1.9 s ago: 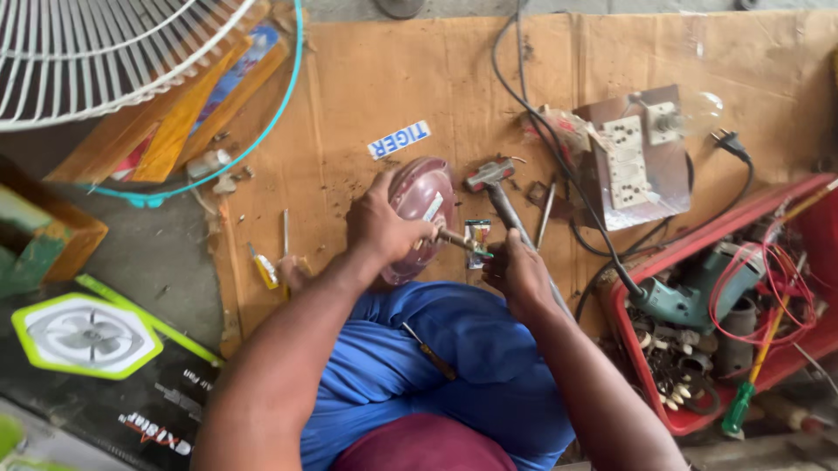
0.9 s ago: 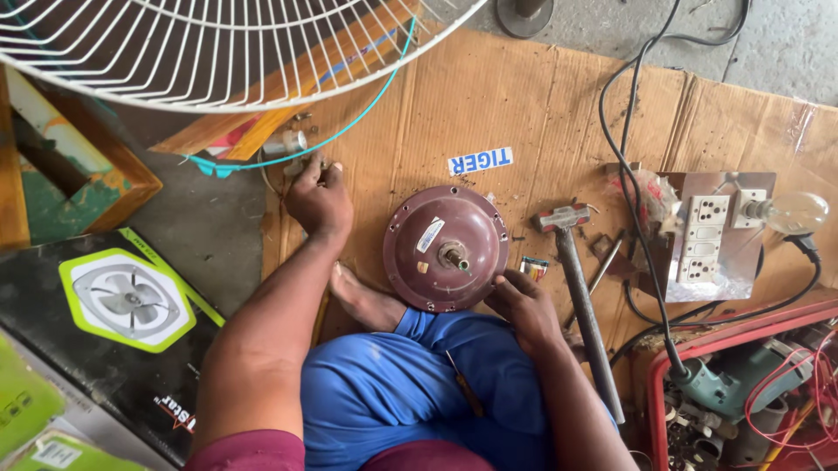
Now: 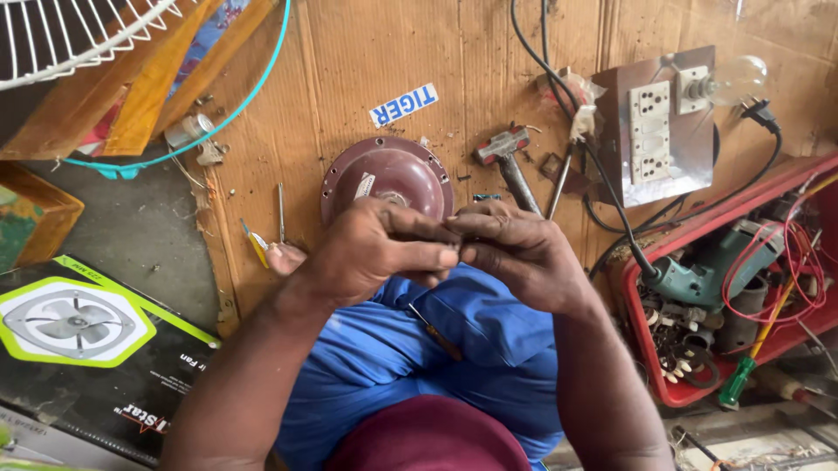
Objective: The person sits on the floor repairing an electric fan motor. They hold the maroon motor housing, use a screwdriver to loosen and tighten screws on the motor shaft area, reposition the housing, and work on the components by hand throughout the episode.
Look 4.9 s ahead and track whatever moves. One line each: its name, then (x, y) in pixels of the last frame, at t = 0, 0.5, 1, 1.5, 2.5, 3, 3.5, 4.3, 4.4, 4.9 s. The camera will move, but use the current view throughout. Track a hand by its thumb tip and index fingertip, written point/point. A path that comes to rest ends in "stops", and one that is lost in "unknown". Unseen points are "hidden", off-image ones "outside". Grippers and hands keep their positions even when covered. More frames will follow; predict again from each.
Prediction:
metal-handled hammer: (521, 191) (521, 191) (521, 191) (521, 191) (519, 197) (518, 177) (524, 278) (535, 274) (531, 297) (542, 206)
small metal screw: (457, 241) (464, 213) (443, 226) hidden hidden hidden hidden hidden hidden hidden
left hand: (443, 254)/(454, 245) (442, 240)/(443, 220) (319, 195)/(305, 189) (328, 188)/(333, 181) (417, 230)/(347, 178) (421, 222)/(357, 158) (419, 204)/(365, 149) stops
right hand: (471, 258)/(457, 230) (475, 228)/(470, 212) (436, 221)/(434, 213) (438, 214)/(436, 207) (504, 172)/(516, 171) (492, 185)/(510, 143) (461, 292)/(436, 270) (457, 278)/(439, 264) (457, 297)/(437, 284) (513, 198)/(529, 166)

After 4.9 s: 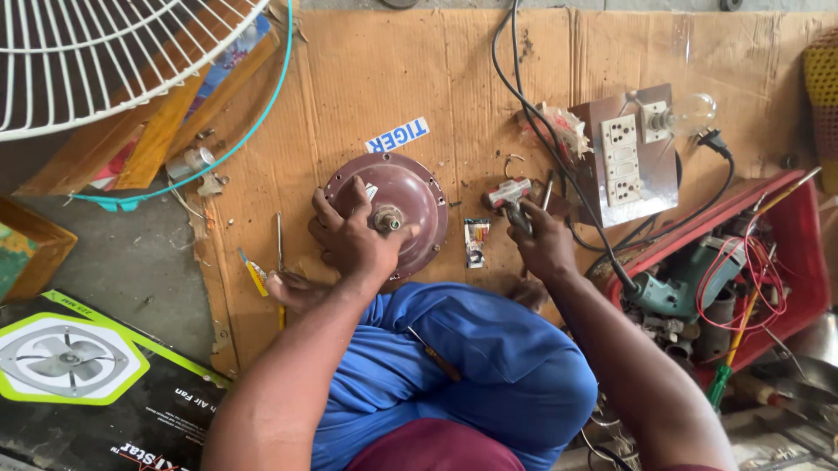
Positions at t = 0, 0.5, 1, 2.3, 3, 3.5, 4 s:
metal-handled hammer: (532, 233) (538, 272) stops
white cylindrical capacitor: (190, 164) (190, 164) (190, 164) (190, 164) (167, 215) stops
left hand: (415, 235)/(361, 180) (347, 221)/(335, 203) (336, 219)/(324, 207) (302, 203)/(299, 197) (196, 215)/(173, 218) (231, 157)/(225, 167) (243, 187)/(235, 189)
right hand: (503, 225)/(516, 196) (425, 238)/(438, 235) (431, 228)/(444, 233) (433, 224)/(441, 231) (434, 237)/(445, 245) (436, 245)/(447, 249) (448, 232)/(447, 233)

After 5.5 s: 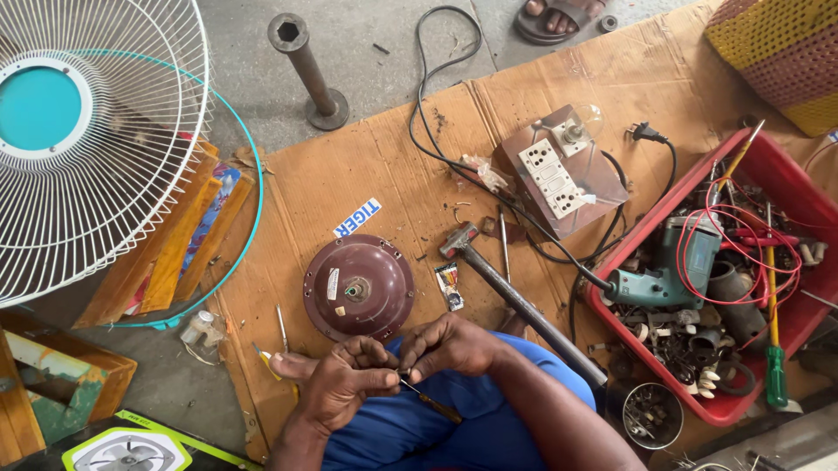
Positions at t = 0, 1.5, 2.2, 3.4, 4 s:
small metal screw: (399, 374) hidden (428, 299) hidden hidden
left hand: (386, 372)/(379, 358) (398, 307)/(339, 263) (406, 308)/(349, 264) stops
right hand: (416, 380)/(407, 369) (457, 293)/(456, 283) (429, 300)/(424, 290) (416, 296)/(422, 296) (418, 288)/(429, 308)

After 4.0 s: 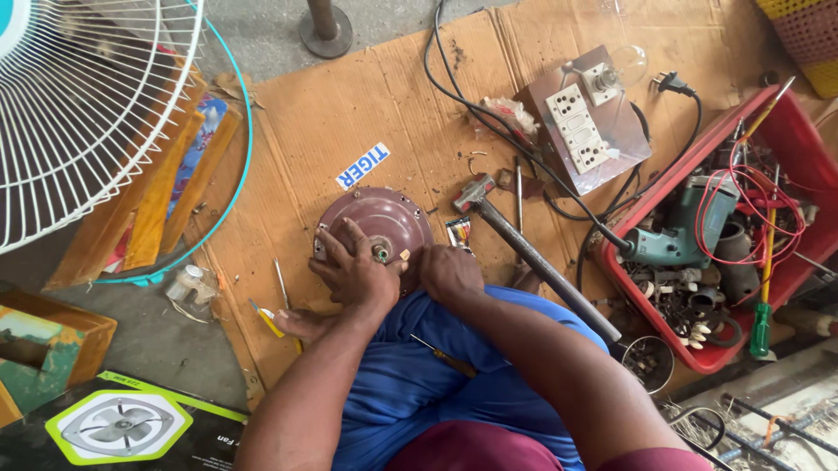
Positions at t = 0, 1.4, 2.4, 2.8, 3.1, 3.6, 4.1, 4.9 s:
left hand: (408, 265)/(347, 217) (413, 260)/(352, 216) (308, 224)/(306, 224) (218, 202)/(215, 203) (226, 212)/(206, 222) (219, 211)/(210, 217) (208, 207)/(203, 212) (406, 308)/(413, 312)
right hand: (423, 243)/(432, 264) (418, 255)/(422, 252) (423, 229)/(436, 240) (439, 254)/(452, 264) (448, 262)/(460, 271) (447, 263)/(459, 272) (444, 267)/(455, 276) (406, 302)/(397, 300)

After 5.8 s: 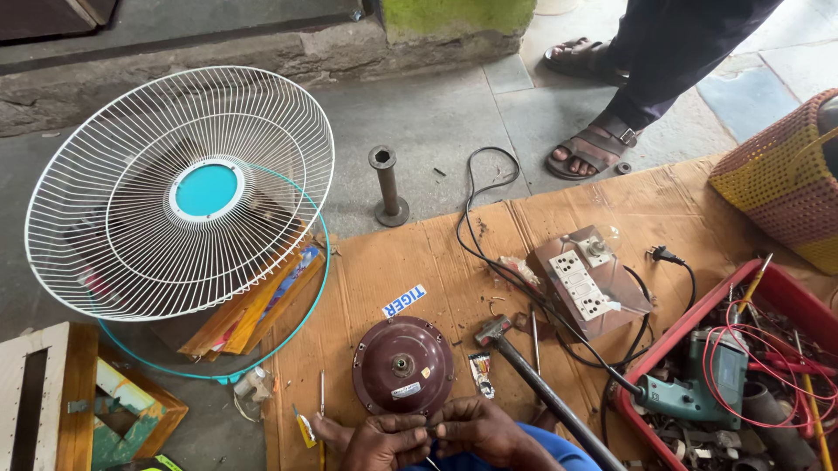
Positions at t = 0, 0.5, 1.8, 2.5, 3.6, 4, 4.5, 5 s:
small metal screw: (428, 427) hidden (469, 394) hidden hidden hidden hidden hidden
left hand: (425, 426)/(430, 419) (435, 431)/(437, 411) (437, 394)/(387, 348) (411, 401)/(367, 351) (414, 399)/(368, 355) (416, 401)/(369, 355) (421, 399)/(373, 353) (423, 399)/(376, 353)
right hand: (441, 427)/(431, 425) (443, 436)/(433, 433) (468, 391)/(468, 385) (443, 403)/(446, 391) (437, 401)/(441, 409) (442, 388)/(448, 402) (448, 387)/(449, 395) (448, 387)/(451, 391)

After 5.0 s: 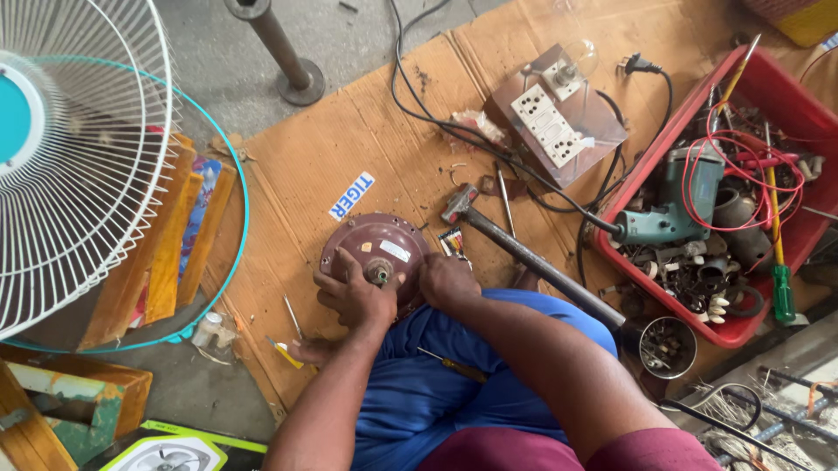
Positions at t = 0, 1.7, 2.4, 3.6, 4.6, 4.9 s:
maroon fan motor housing: (376, 266) (370, 269) (355, 256) stops
long yellow screwdriver with green handle: (775, 222) (775, 222) (774, 221) (393, 286) (403, 365) (401, 362)
left hand: (400, 279)/(339, 249) (373, 292)/(319, 263) (368, 235)/(304, 238) (400, 307)/(420, 293) (335, 429)/(329, 391) (333, 412)/(331, 383)
right hand: (423, 263)/(427, 264) (679, 198)/(676, 194) (741, 279)/(774, 275) (465, 387)/(438, 363) (543, 311)/(520, 279) (510, 332)/(491, 318)

